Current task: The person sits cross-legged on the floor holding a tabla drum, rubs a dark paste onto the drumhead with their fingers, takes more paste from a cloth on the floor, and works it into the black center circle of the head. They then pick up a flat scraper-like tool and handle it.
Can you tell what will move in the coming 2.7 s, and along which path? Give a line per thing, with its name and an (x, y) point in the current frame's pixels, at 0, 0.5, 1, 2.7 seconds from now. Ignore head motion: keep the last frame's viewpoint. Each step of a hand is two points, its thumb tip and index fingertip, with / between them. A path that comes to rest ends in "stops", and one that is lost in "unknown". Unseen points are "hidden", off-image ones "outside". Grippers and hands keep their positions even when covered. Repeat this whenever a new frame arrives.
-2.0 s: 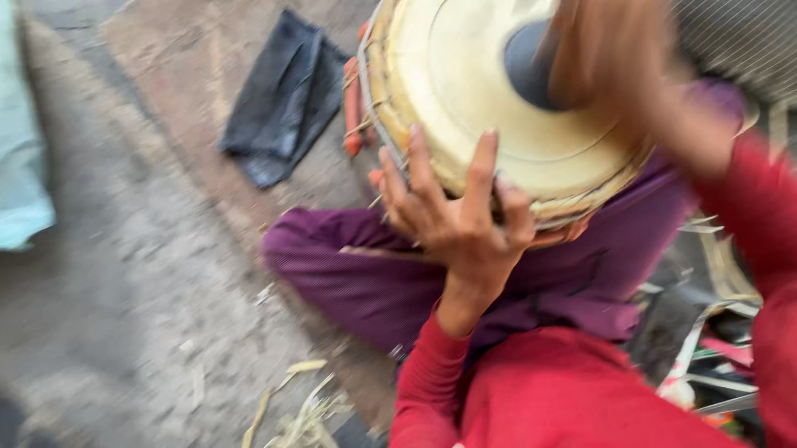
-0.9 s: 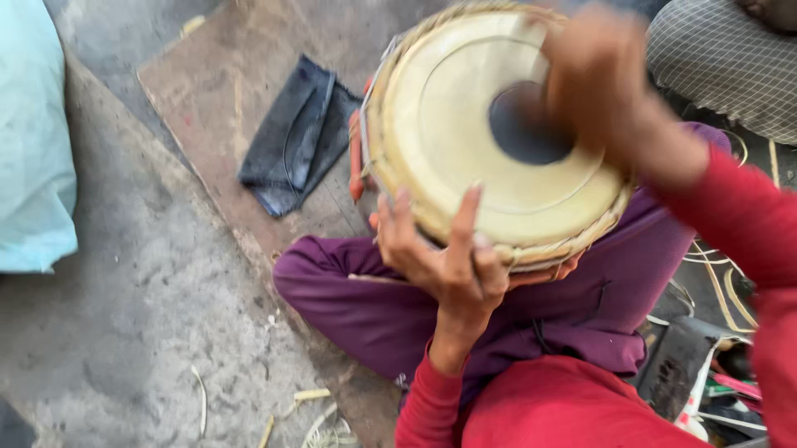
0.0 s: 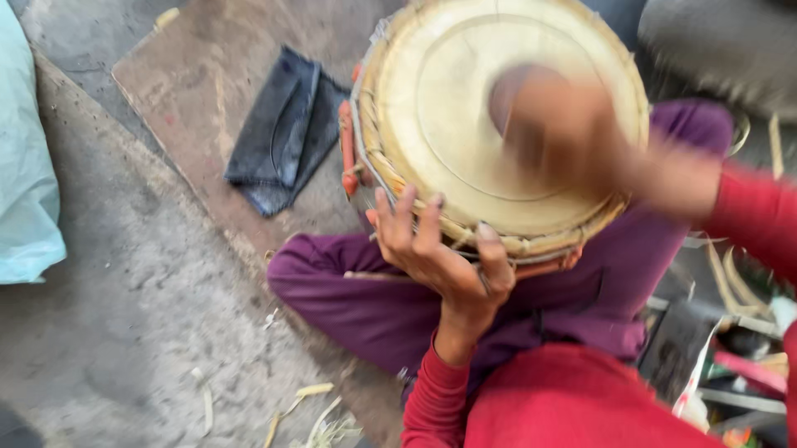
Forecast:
large tabla drum with metal body: (498, 131) (494, 117) (497, 121) (461, 167)
left hand: (483, 225)/(434, 196) (473, 223)/(421, 212) (490, 205)/(439, 203) (422, 279)/(415, 246)
right hand: (508, 133)/(510, 107) (512, 129)/(516, 104) (526, 90)/(526, 70) (600, 33)/(554, 69)

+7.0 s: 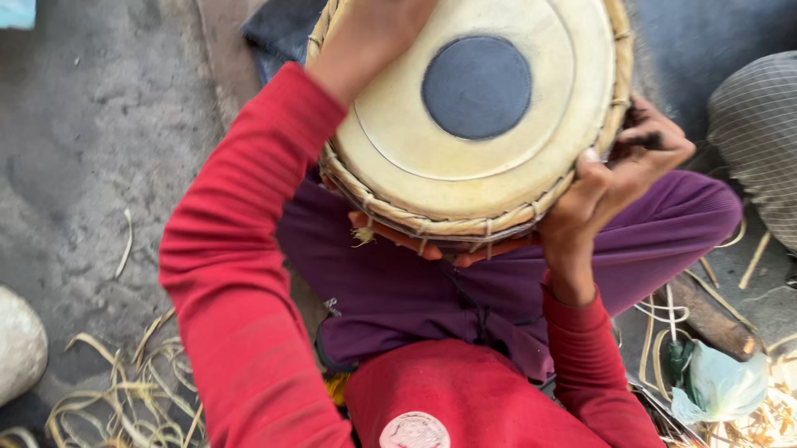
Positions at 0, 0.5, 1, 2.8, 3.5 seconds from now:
large tabla drum with metal body: (471, 112) (471, 102) (478, 128) (493, 119) (484, 110)
smooth black polishing stone: hidden hidden hidden (736, 92) (491, 296)
right hand: (579, 149)/(620, 130) (596, 142)/(637, 121) (622, 150)/(665, 132) (692, 100)/(727, 59) (538, 249)/(599, 160)

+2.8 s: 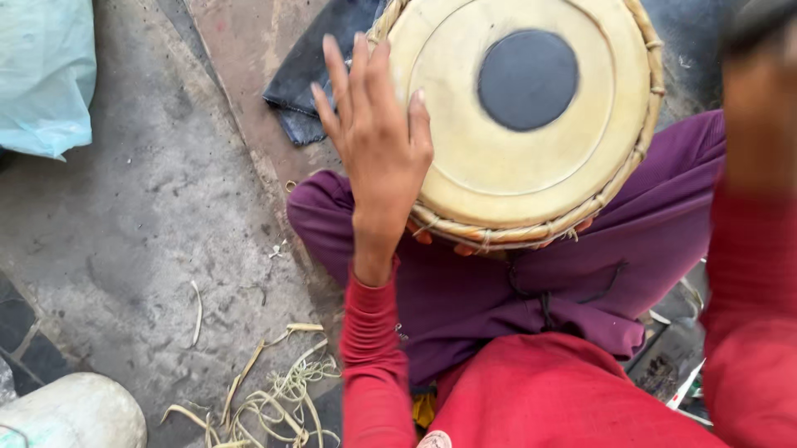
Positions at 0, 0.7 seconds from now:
smooth black polishing stone: (755, 25) (556, 284)
left hand: (416, 92)/(380, 42) (434, 213)/(369, 187)
right hand: (709, 44)/outside (590, 226)/(629, 126)

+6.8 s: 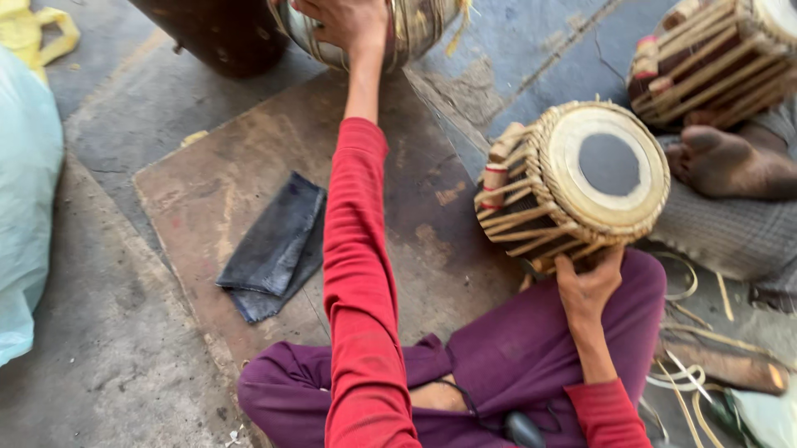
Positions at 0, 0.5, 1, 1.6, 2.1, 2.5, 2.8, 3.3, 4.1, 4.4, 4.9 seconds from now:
small tabla drum with leather straps: (575, 184) (581, 187) (462, 273) (441, 290) (446, 298) (442, 307) (443, 311) (443, 311) (443, 311) (443, 311) (452, 294)
smooth black polishing stone: (523, 429) (523, 429) (523, 429) (523, 429) (523, 429) (510, 440) (498, 423) (519, 393) (492, 381) (492, 310) hidden
right hand: (563, 250)/(603, 226) (561, 257)/(594, 231) (513, 311)/(520, 280) (475, 382)/(477, 324) (482, 398)/(496, 344) (496, 432)/(497, 407) outside/(499, 407) (507, 418)/(506, 387) (506, 359)/(469, 335) (486, 273)/(471, 254) (428, 276)/(418, 267)

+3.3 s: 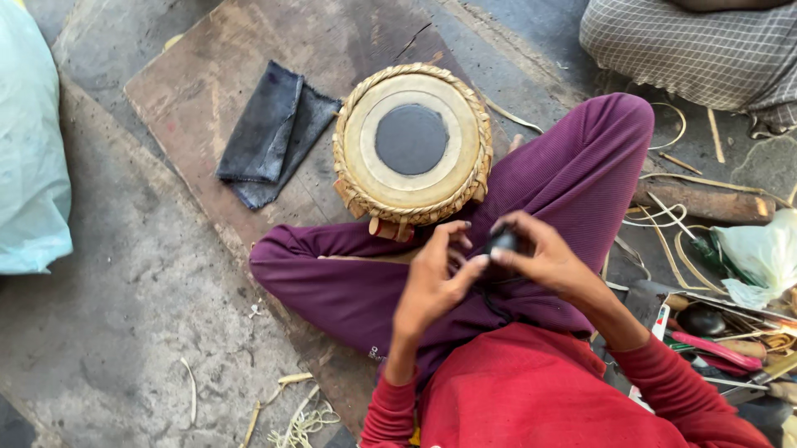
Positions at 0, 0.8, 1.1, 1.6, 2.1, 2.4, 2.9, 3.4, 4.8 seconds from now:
small tabla drum with leather straps: (411, 149) (411, 149) (411, 149) (430, 153) stops
smooth black polishing stone: (502, 245) (463, 214) (456, 141) hidden hidden hidden hidden (455, 91) hidden
left hand: (482, 264)/(466, 228) (478, 239)/(438, 211) (390, 194)/(368, 176) (384, 121)/(360, 92) (384, 124)/(362, 96) (385, 123)/(361, 96) (385, 123)/(359, 98) (382, 125)/(356, 101) (380, 127)/(351, 105)
right hand: (489, 263)/(489, 239) (461, 166)/(434, 164) (440, 90)/(432, 87) (395, 120)/(383, 110) (405, 106)/(397, 94) (398, 134)/(390, 124) (418, 165)/(412, 154) (424, 121)/(424, 107) (435, 178)/(433, 166)

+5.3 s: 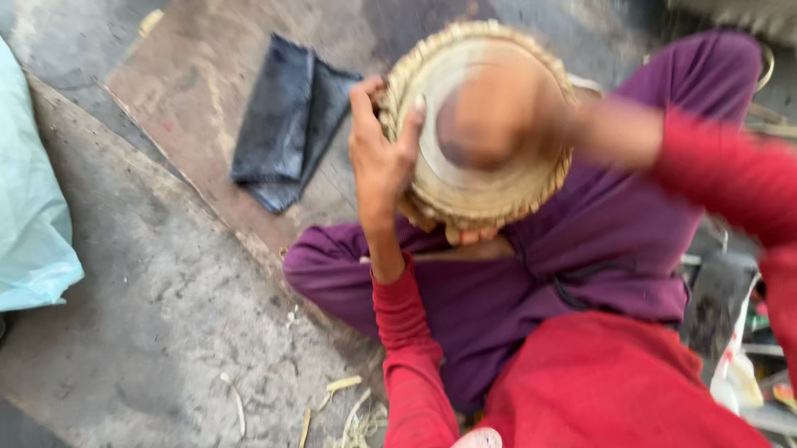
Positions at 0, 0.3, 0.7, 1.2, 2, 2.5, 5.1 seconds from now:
left hand: (416, 101)/(382, 83) (409, 98)/(385, 86) (404, 101)/(397, 67) (405, 102)/(403, 80) (404, 106)/(398, 86) (400, 109)/(394, 91) (613, 228)/(606, 173)
right hand: (459, 138)/(459, 124) (434, 99)/(437, 87) (417, 135)/(418, 122) (420, 168)/(420, 153) (428, 156)/(431, 143) (420, 124)/(428, 114) outside/(551, 16)

